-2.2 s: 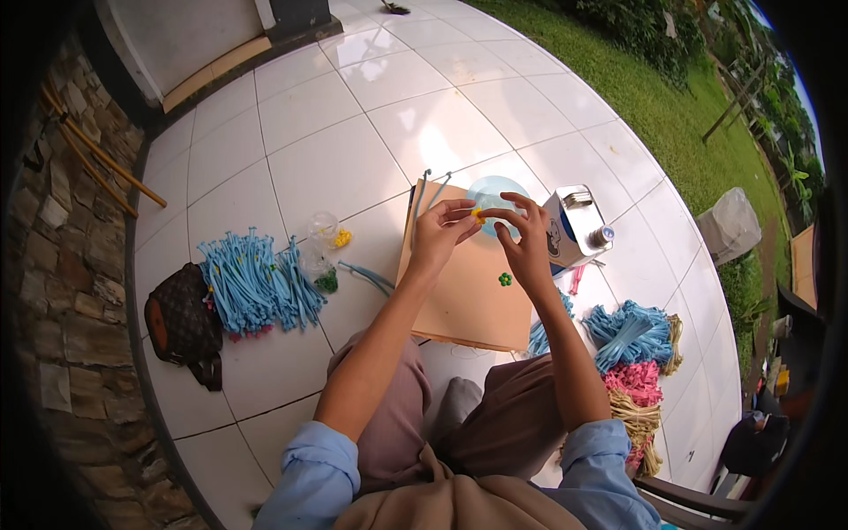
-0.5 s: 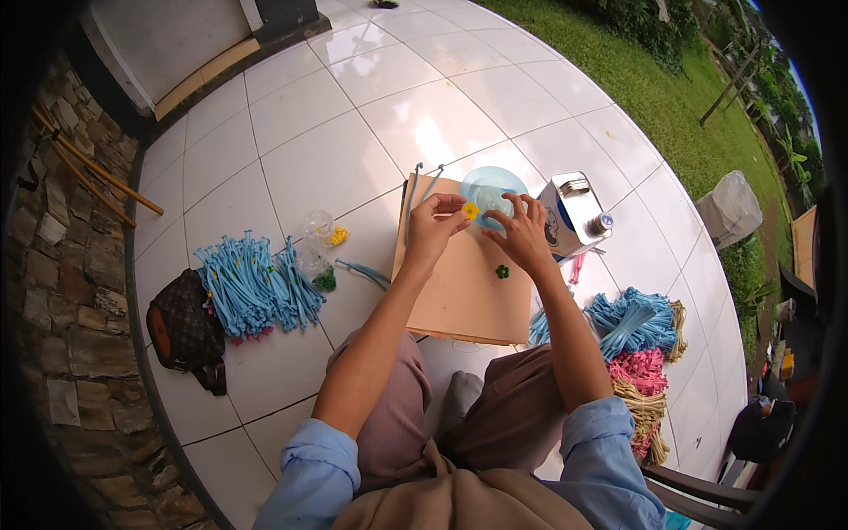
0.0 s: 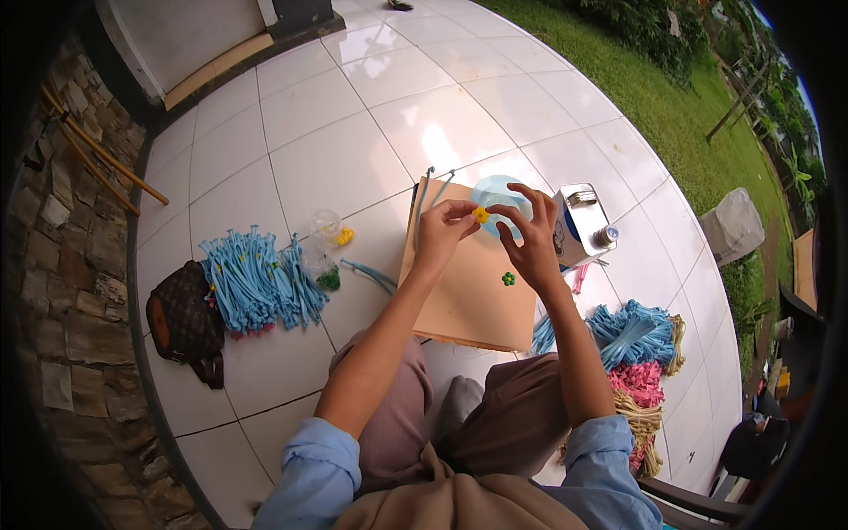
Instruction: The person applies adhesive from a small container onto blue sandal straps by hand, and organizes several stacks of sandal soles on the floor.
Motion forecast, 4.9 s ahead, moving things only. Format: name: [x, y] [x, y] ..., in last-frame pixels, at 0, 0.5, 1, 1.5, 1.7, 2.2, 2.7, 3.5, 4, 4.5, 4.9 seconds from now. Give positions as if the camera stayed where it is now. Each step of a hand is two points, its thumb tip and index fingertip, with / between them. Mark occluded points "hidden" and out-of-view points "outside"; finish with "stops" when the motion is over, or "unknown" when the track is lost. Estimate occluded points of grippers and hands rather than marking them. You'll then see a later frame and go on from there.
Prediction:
yellow flower ornament: [480, 215] [480, 211] [484, 217] [477, 269] stops
green flower ornament: [509, 278] [509, 278] [509, 278] [509, 278] [507, 279] [496, 229] [483, 224] [486, 226] [486, 223] [489, 222] [492, 218]
left hand: [474, 216]/[475, 208] [474, 215]/[476, 205] [476, 218]/[475, 207] [467, 261]/[468, 258] [469, 252]/[464, 249] [491, 231]/[490, 232] [478, 225]/[475, 225] [480, 226]/[478, 227] [479, 223]/[478, 222] [480, 222]/[482, 221] [483, 218]/[487, 217]
right hand: [501, 226]/[494, 212] [500, 230]/[492, 219] [512, 220]/[507, 210] [513, 273]/[510, 265] [510, 279]/[509, 264] [504, 246]/[512, 226] [503, 243]/[512, 226] [507, 249]/[506, 232] [505, 237]/[499, 224] [504, 236]/[500, 226] [501, 230]/[500, 221]

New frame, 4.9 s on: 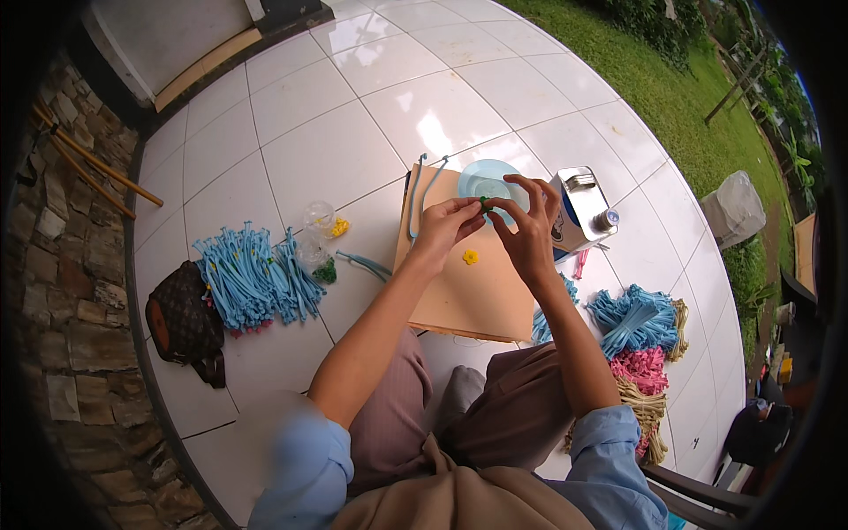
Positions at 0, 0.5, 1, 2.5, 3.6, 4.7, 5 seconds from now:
green flower ornament: [485, 204] [485, 201] [473, 205] [467, 203] [473, 207] [482, 202] [484, 203]
left hand: [476, 204]/[480, 203] [476, 203]/[479, 200] [466, 203]/[466, 201] [460, 202]/[459, 199] [467, 205]/[465, 203] [472, 203]/[477, 203] [474, 201]/[475, 201]
right hand: [495, 216]/[494, 207] [498, 213]/[500, 208] [511, 223]/[514, 208] [492, 238]/[496, 217] [495, 232]/[503, 218] [491, 215]/[492, 204] [499, 213]/[499, 200]

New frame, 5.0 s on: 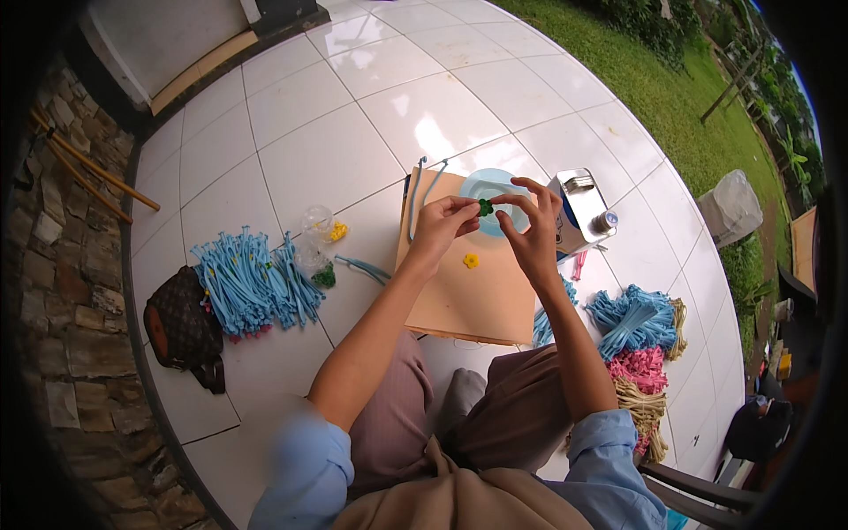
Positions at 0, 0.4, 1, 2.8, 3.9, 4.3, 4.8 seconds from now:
green flower ornament: [485, 207] [488, 227] [488, 249] stops
blue sandal strap: [364, 268] [364, 268] [364, 268] [294, 294] [461, 248] [456, 252] [460, 266]
left hand: [474, 205]/[475, 204] [482, 222]/[478, 219] [453, 211]/[453, 216] [308, 313]/[300, 311] [443, 231]/[465, 245] [444, 232]/[458, 258] [453, 256]/[437, 291]
right hand: [499, 217]/[499, 203] [511, 219]/[519, 216] [517, 222]/[521, 223] [321, 298]/[317, 275] [576, 256]/[599, 215] [573, 241]/[603, 203] [565, 233]/[627, 198]

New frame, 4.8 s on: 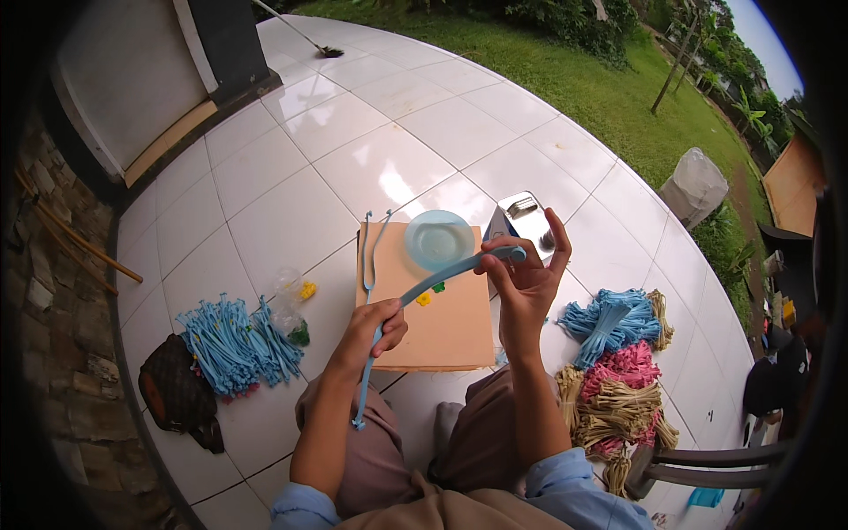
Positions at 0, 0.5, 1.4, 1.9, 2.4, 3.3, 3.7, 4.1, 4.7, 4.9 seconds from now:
green flower ornament: [439, 286] [439, 286] [438, 284] [420, 289] [406, 295] [408, 275] stops
blue sandal strap: [394, 305] [391, 291] [382, 291] [378, 295] [372, 295] [412, 285] stops
left hand: [393, 298]/[385, 330] [387, 283]/[392, 312] [374, 272]/[383, 284] [403, 283]/[386, 295] [403, 288]/[379, 293] [391, 279]/[405, 305] [397, 281]/[410, 307] [401, 279]/[418, 301] [410, 284]/[418, 297] [411, 280]/[407, 283]
right hand: [486, 259]/[546, 212] [499, 241]/[532, 210] [448, 293]/[440, 261] [430, 295]/[436, 249] [420, 306]/[419, 271] [425, 274]/[451, 256] [425, 272]/[454, 257] [422, 271]/[453, 247] stops

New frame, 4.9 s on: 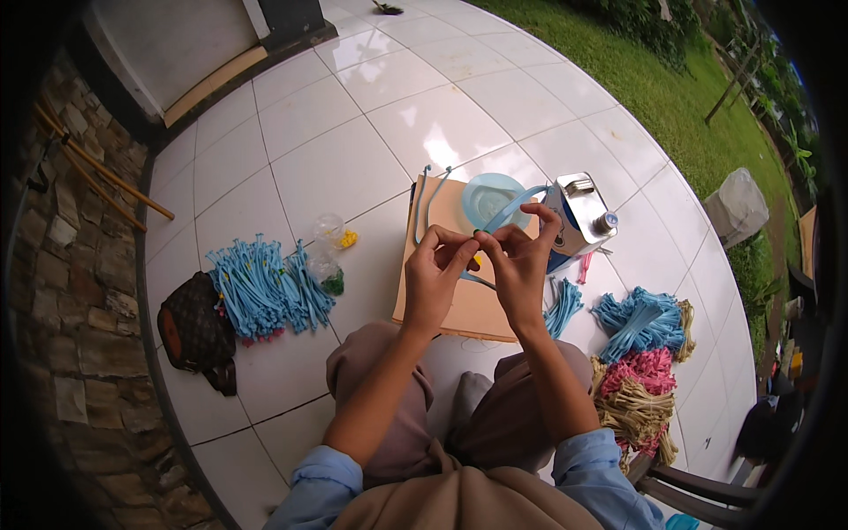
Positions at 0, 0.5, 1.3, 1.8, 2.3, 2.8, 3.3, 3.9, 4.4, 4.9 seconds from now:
green flower ornament: [473, 237] [472, 232] [472, 234] [483, 242] [479, 242] [479, 236] [480, 238] [455, 224] [362, 248] [317, 286]
blue sandal strap: [474, 244] [470, 242] [469, 242] [480, 242] [475, 246] [474, 243] [474, 243] [448, 247] [339, 264] [311, 292]
left hand: [472, 239]/[466, 242] [466, 237]/[463, 238] [468, 237]/[463, 233] [474, 242]/[468, 231] [474, 238]/[476, 246] [470, 233]/[471, 241] [471, 233]/[473, 241] [435, 225]/[446, 224] [262, 246]/[306, 234] [311, 309]/[305, 299]
right hand: [481, 234]/[521, 208] [484, 228]/[518, 198] [482, 231]/[514, 207] [501, 222]/[538, 196] [479, 244]/[518, 191] [482, 238]/[521, 189] [491, 232]/[507, 192] [546, 210]/[557, 187] [370, 256]/[361, 223] [327, 295]/[329, 273]

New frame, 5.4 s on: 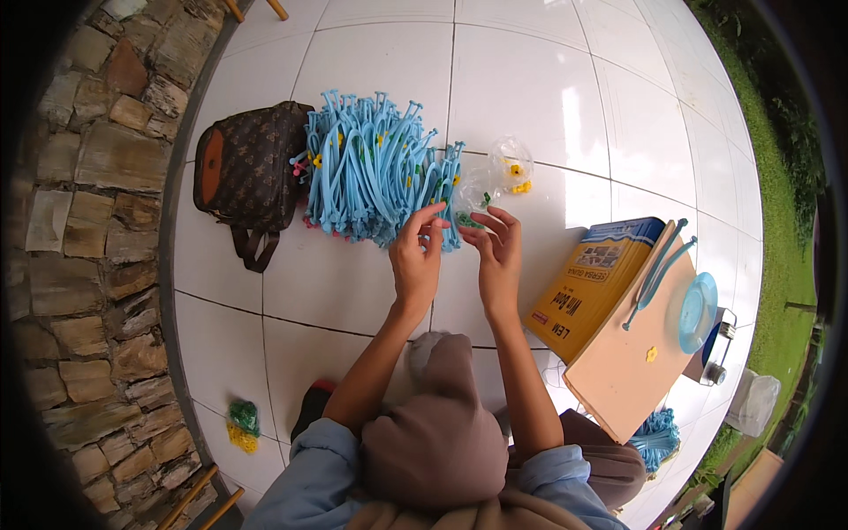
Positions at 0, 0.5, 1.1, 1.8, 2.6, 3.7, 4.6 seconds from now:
yellow flower ornament: [651, 354] [651, 354] [651, 354] [651, 354] [652, 354] [688, 380] [736, 408]
blue sandal strap: [655, 276] [663, 264] [684, 288] [716, 381] [697, 298] [686, 311] [719, 365]
left hand: [444, 221]/[446, 206] [677, 275]/[671, 269] [670, 301]/[671, 280] [702, 388]/[699, 373] [686, 338]/[674, 330] [677, 349]/[664, 338] [705, 385]/[697, 379]
right hand: [486, 228]/[495, 210] [673, 303]/[677, 291] [683, 326]/[696, 299] [737, 409]/[758, 370] [643, 345]/[669, 320] [668, 368]/[708, 358] [733, 408]/[747, 376]

